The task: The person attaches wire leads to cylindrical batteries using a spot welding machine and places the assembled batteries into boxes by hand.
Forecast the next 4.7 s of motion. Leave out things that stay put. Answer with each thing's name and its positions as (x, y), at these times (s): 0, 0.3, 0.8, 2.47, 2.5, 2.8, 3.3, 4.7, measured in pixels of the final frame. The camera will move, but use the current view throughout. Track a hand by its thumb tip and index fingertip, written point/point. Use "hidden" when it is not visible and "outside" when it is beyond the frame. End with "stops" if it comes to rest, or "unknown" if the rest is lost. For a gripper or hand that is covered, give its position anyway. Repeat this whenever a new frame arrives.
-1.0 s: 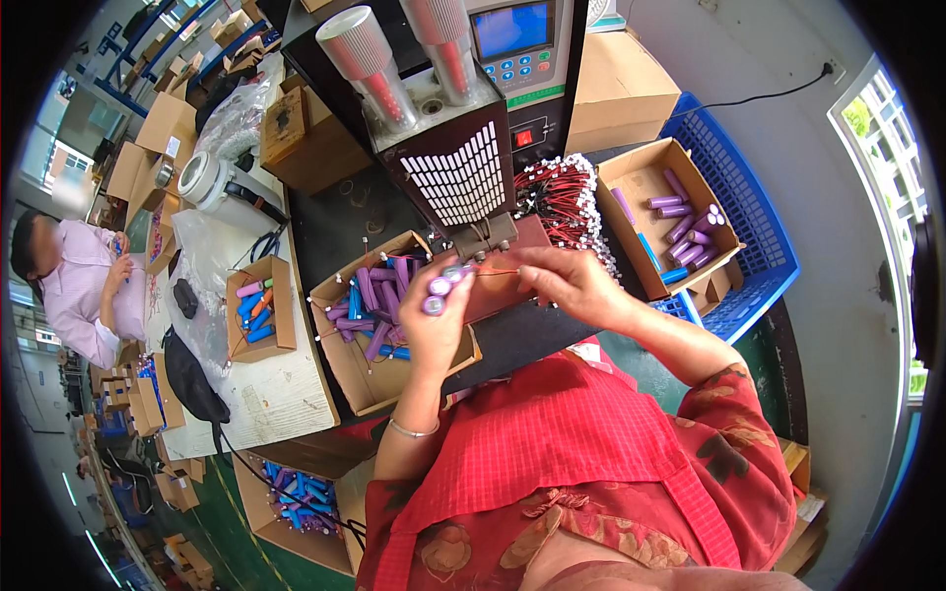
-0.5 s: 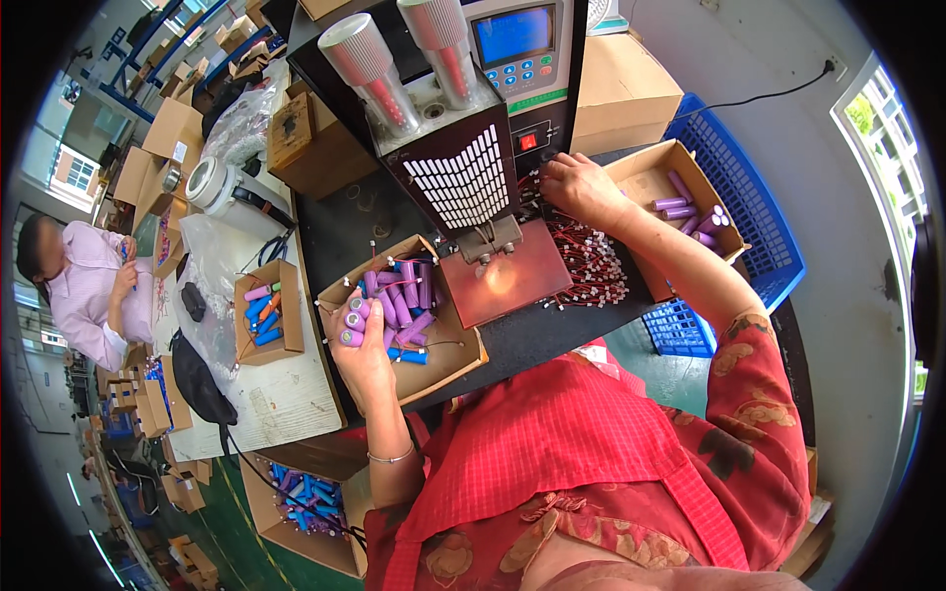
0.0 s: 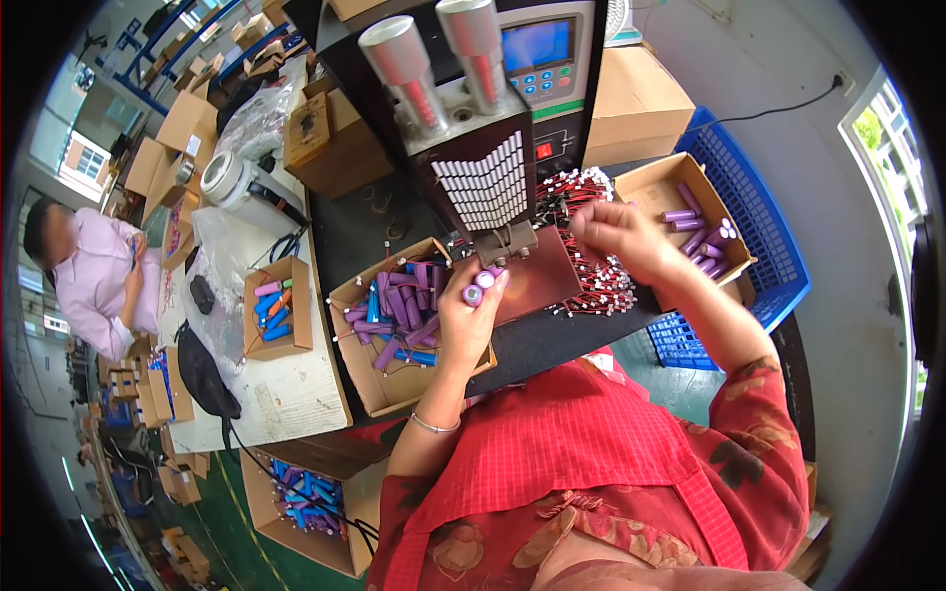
bunch of purple batteries: (480, 285) (498, 280) (503, 279) (500, 282) (498, 282) (481, 293) (504, 281) (503, 279)
red and black wire lead: (573, 222) (533, 265) (533, 262) (530, 269) (528, 269) (521, 280) hidden hidden
right hand: (575, 224)/(575, 235) (544, 268)/(549, 285) (534, 268)/(539, 283) (534, 276)/(533, 275) (533, 275)/(531, 275) (537, 288)/(532, 280) (570, 223)/(568, 214) (535, 265)/(540, 273)

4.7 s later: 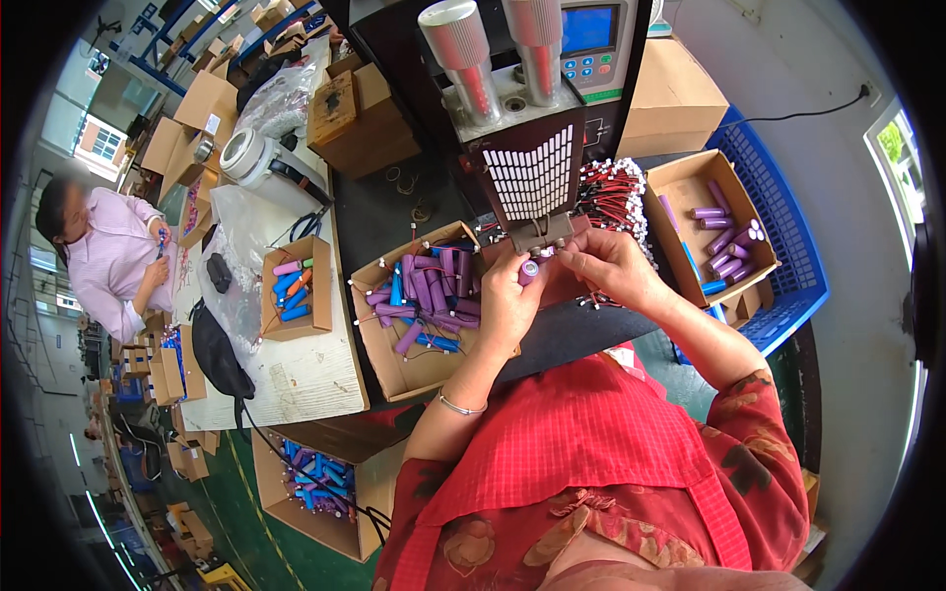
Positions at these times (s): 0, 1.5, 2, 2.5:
bunch of purple batteries: (531, 267) (527, 274) (435, 291) (463, 312)
red and black wire lead: (563, 250) (559, 257) (475, 265) hidden
left hand: (544, 267)/(540, 250) (542, 271)/(535, 254) (451, 279)/(421, 248) (482, 318)/(474, 297)
right hand: (564, 255)/(569, 264) (563, 264)/(558, 255) (622, 216)/(619, 204) (645, 201)/(644, 200)

